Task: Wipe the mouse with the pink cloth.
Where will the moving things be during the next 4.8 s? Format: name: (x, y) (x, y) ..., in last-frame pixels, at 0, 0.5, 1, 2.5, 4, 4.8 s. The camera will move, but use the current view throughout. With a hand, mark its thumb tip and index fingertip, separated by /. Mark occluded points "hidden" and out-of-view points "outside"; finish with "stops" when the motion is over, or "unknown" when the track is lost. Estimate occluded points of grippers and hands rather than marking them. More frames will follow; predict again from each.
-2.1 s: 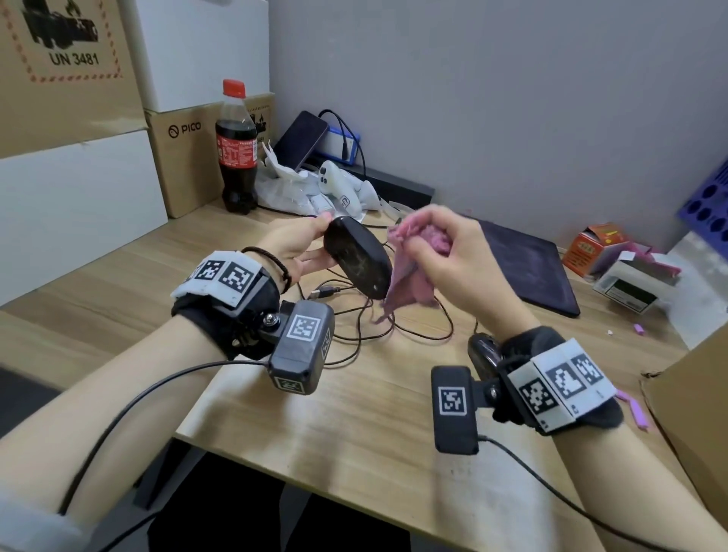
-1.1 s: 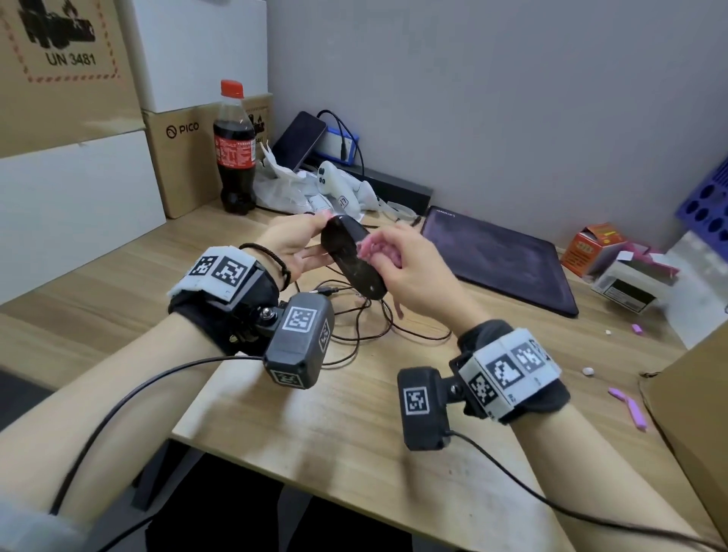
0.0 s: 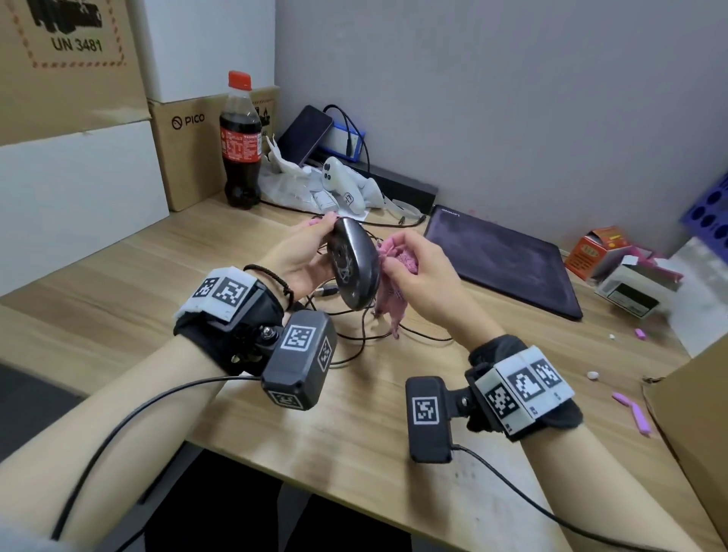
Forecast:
black wired mouse: (354, 263) (340, 272) (342, 269) (340, 268) (348, 278) (324, 278)
pink cloth: (394, 279) (382, 292) (378, 297) (381, 313) (359, 247) (338, 258)
left hand: (335, 213)/(338, 224) (336, 218)/(351, 225) (332, 214)/(342, 223) (326, 224)/(338, 232) (362, 236)/(378, 254) (326, 237)/(348, 257)
right hand: (386, 256)/(380, 254) (366, 269)/(362, 267) (363, 264)/(359, 268) (363, 282)/(369, 285) (361, 247)/(337, 243) (330, 285)/(316, 263)

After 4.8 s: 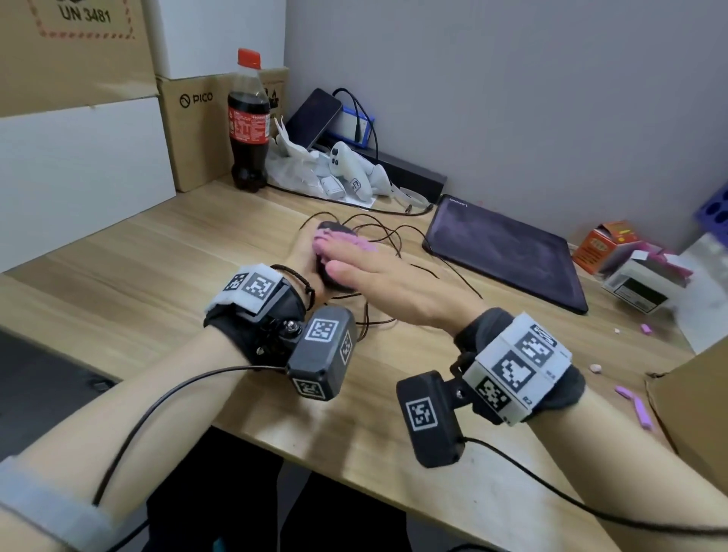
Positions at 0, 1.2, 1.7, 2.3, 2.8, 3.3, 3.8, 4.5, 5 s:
black wired mouse: (330, 262) (325, 266) (347, 272) (337, 272) (323, 286) (335, 263) (340, 280) (352, 285) (345, 282)
pink cloth: (345, 240) (328, 243) (377, 211) (363, 215) (328, 255) (318, 292) (392, 233) (410, 258) (383, 293)
left hand: (332, 221)/(355, 241) (334, 225)/(353, 235) (360, 228)/(384, 249) (354, 226)/(377, 247) (341, 237)/(355, 254) (340, 253)/(361, 270) (357, 243)/(382, 263) (345, 237)/(385, 273) (369, 227)/(388, 265)
right hand: (336, 267)/(322, 245) (336, 275)/(314, 250) (370, 239)/(363, 207) (362, 247)/(350, 211) (340, 288)/(318, 262) (334, 319)/(307, 300) (405, 239)/(388, 215) (422, 248)/(406, 269) (389, 297)/(364, 268)

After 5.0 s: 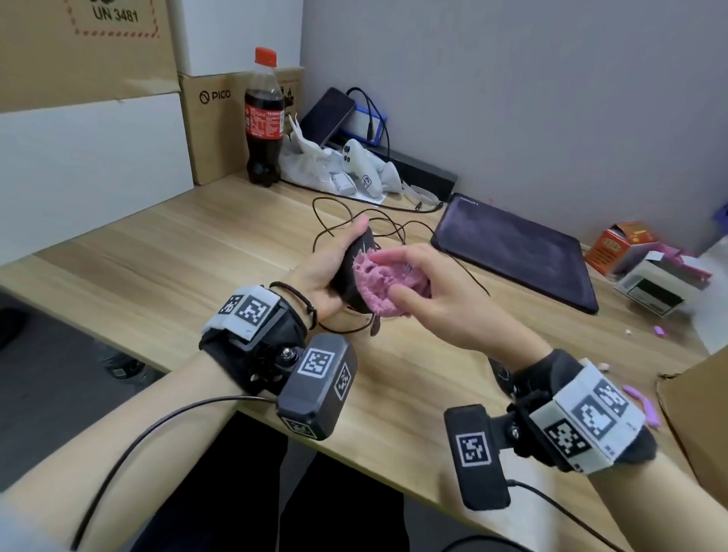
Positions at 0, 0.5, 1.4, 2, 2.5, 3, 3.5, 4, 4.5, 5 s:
black wired mouse: (351, 271) (371, 265) (374, 271) (383, 296) (385, 293) (372, 301) (382, 271) (380, 271) (356, 277) (357, 271)
pink cloth: (387, 281) (412, 297) (405, 249) (375, 248) (415, 241) (386, 278) (414, 218) (435, 224) (374, 273) (390, 253)
left hand: (376, 217)/(394, 256) (346, 215)/(398, 249) (350, 217)/(409, 245) (381, 228)/(411, 240) (387, 242)/(414, 275) (357, 228)/(409, 276) (372, 210)/(415, 260) (400, 206)/(423, 251) (359, 214)/(406, 253) (356, 214)/(399, 245)
right hand: (392, 285)/(369, 256) (401, 291)/(399, 279) (409, 240)/(398, 234) (378, 262)/(366, 226) (430, 235)/(419, 251) (414, 273)/(371, 277) (438, 221)/(416, 231) (452, 229)/(427, 235) (426, 288)/(393, 301) (430, 278)/(415, 283)

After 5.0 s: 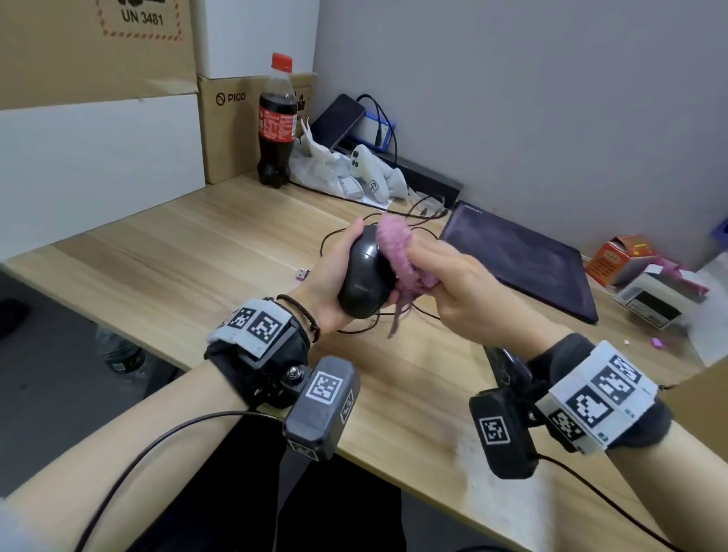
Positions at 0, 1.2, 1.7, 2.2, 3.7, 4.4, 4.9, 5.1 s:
black wired mouse: (366, 273) (363, 263) (351, 262) (361, 294) (338, 254) (333, 262) (334, 247) (343, 246)
pink cloth: (399, 256) (421, 234) (391, 262) (372, 272) (346, 318) (360, 270) (384, 300) (422, 253)
left hand: (367, 218)/(408, 249) (365, 223)/(391, 243) (355, 212)/(386, 241) (378, 242)/(407, 262) (336, 226)/(368, 240) (337, 234)/(361, 241) (317, 222)/(354, 228) (321, 205)/(360, 222)
right hand: (437, 282)/(424, 286) (446, 258)/(435, 254) (425, 291)/(403, 284) (416, 300)/(358, 284) (395, 323)/(323, 304) (378, 290)/(352, 282) (405, 302)/(361, 266) (443, 265)/(409, 231)

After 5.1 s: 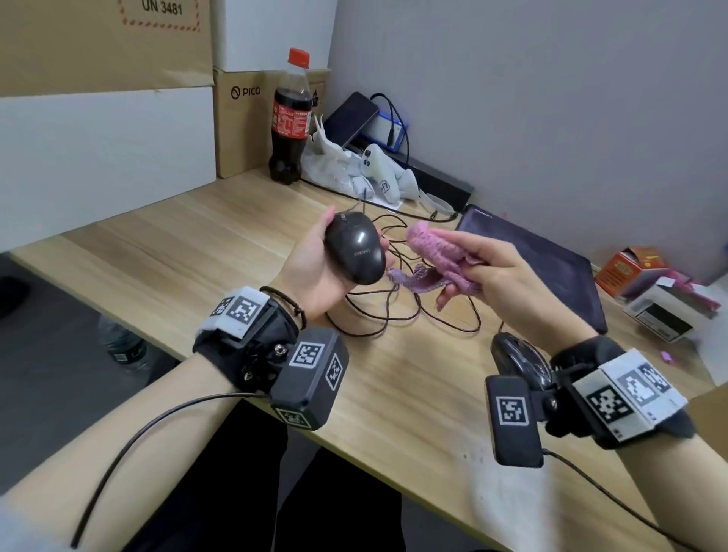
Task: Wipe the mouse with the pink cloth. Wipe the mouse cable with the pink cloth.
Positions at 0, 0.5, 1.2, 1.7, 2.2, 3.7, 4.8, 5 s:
black wired mouse: (355, 247) (380, 268) (358, 269) (328, 263) (290, 206) (249, 195) (234, 199) (199, 182)
pink cloth: (436, 258) (414, 242) (450, 231) (394, 255) (344, 235) (438, 259) (402, 168) (414, 176)
left hand: (336, 205)/(374, 224) (369, 218)/(419, 261) (373, 233)/(402, 264) (350, 227)/(368, 263) (346, 194)/(362, 212) (253, 175)/(257, 195) (300, 201)/(324, 204) (267, 191)/(284, 185)
right hand: (457, 271)/(424, 235) (424, 243)/(382, 213) (474, 247)/(432, 210) (402, 245)/(411, 262) (349, 228)/(352, 246) (447, 251)/(450, 271) (414, 159)/(406, 182) (423, 163)/(416, 189)

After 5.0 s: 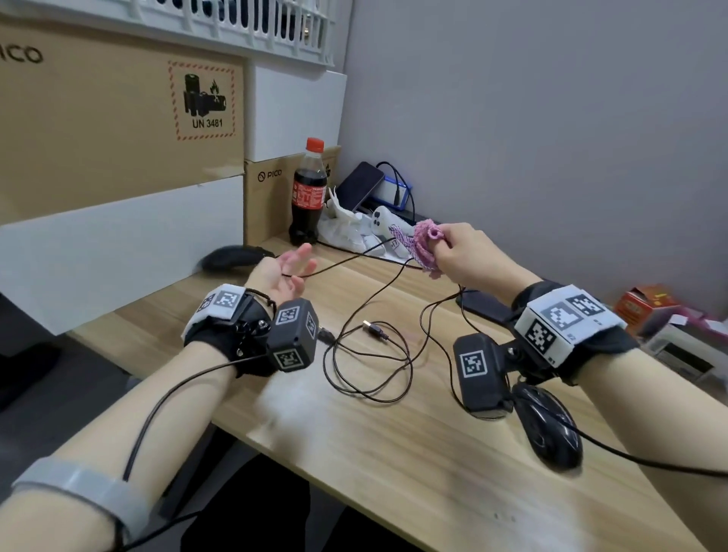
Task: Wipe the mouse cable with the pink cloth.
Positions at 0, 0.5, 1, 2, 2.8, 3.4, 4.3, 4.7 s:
black wired mouse: (235, 259) (220, 263) stops
pink cloth: (423, 245) (407, 251) (453, 243) (478, 217) (564, 152) (543, 101) (496, 178) (467, 144)
left hand: (291, 260)/(306, 254) (365, 231)/(395, 250) (344, 188)/(374, 188) (467, 217)/(476, 220) (448, 301)/(450, 289) (499, 100)/(502, 106) (284, 49)/(314, 63) (460, 118)/(470, 146)
right hand: (429, 233)/(425, 256) (415, 237)/(412, 263) (472, 239)/(472, 253) (486, 204)/(477, 227) (583, 147)/(557, 171) (553, 86)/(528, 119) (514, 176)/(506, 190) (481, 140)/(465, 151)

